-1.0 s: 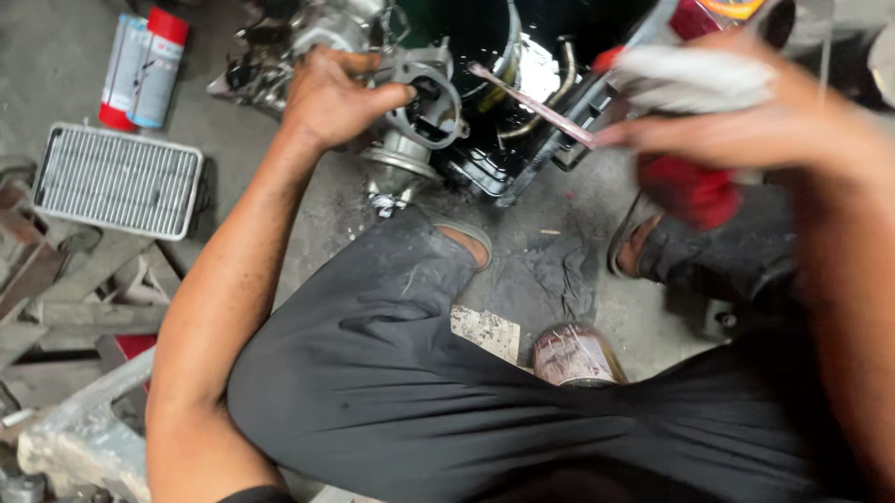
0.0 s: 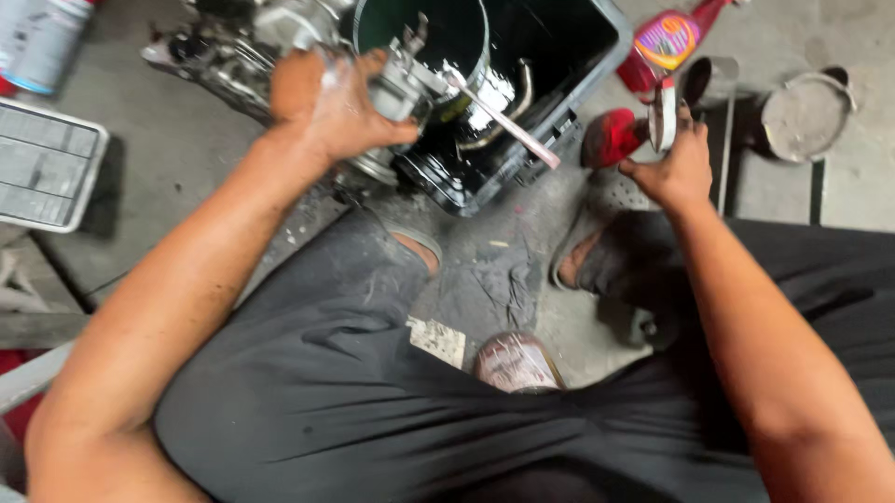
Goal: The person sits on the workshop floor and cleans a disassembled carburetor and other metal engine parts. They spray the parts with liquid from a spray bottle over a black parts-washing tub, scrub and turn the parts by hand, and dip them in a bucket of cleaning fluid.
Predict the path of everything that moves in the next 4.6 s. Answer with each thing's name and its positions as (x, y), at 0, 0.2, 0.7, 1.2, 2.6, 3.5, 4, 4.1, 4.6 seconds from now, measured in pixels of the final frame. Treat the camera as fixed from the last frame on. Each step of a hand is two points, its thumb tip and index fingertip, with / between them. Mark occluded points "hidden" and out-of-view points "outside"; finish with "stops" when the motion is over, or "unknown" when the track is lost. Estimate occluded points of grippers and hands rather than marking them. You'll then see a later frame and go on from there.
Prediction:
metal carburetor body: (387, 112) (386, 121) (394, 116) (400, 135) (396, 92) (408, 116) (403, 121) stops
pink toothbrush: (506, 123) (506, 123) (486, 97) hidden (468, 117) (429, 117) (428, 111) (422, 126) (420, 127)
left hand: (417, 135)/(383, 55) (415, 131)/(394, 70) (414, 141)/(382, 62) (407, 178)/(405, 145) (423, 85)/(397, 46) (440, 79)/(420, 74) (435, 80)/(421, 83) stops
right hand: (624, 165)/(668, 118) (671, 160)/(700, 127) (530, 124)/(534, 108) (435, 53)/(432, 51) (531, 127)/(524, 103) (525, 138)/(492, 107) (525, 146)/(481, 108) (524, 148)/(480, 110) (516, 154)/(472, 112)

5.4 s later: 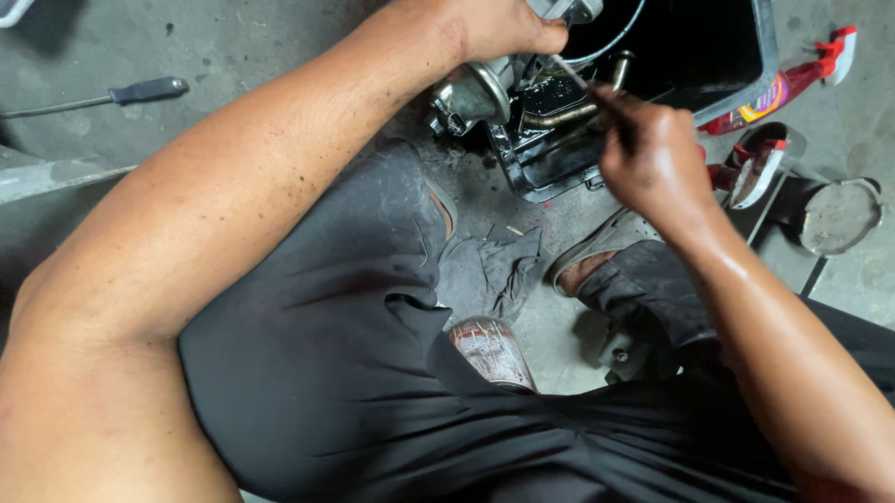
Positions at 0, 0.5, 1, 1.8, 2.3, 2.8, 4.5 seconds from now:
pink toothbrush: (579, 82) (565, 96) (578, 92) (583, 90) (561, 98) (569, 101) (561, 97)
left hand: (561, 40)/(532, 26) (561, 40)/(536, 27) (565, 38)/(538, 20) (568, 37)/(556, 21) stops
right hand: (604, 135)/(585, 99) (610, 136)/(592, 97) (605, 127)/(591, 87) (612, 139)/(592, 90) (607, 142)/(586, 91) (601, 140)/(584, 90) (595, 159)/(581, 92)

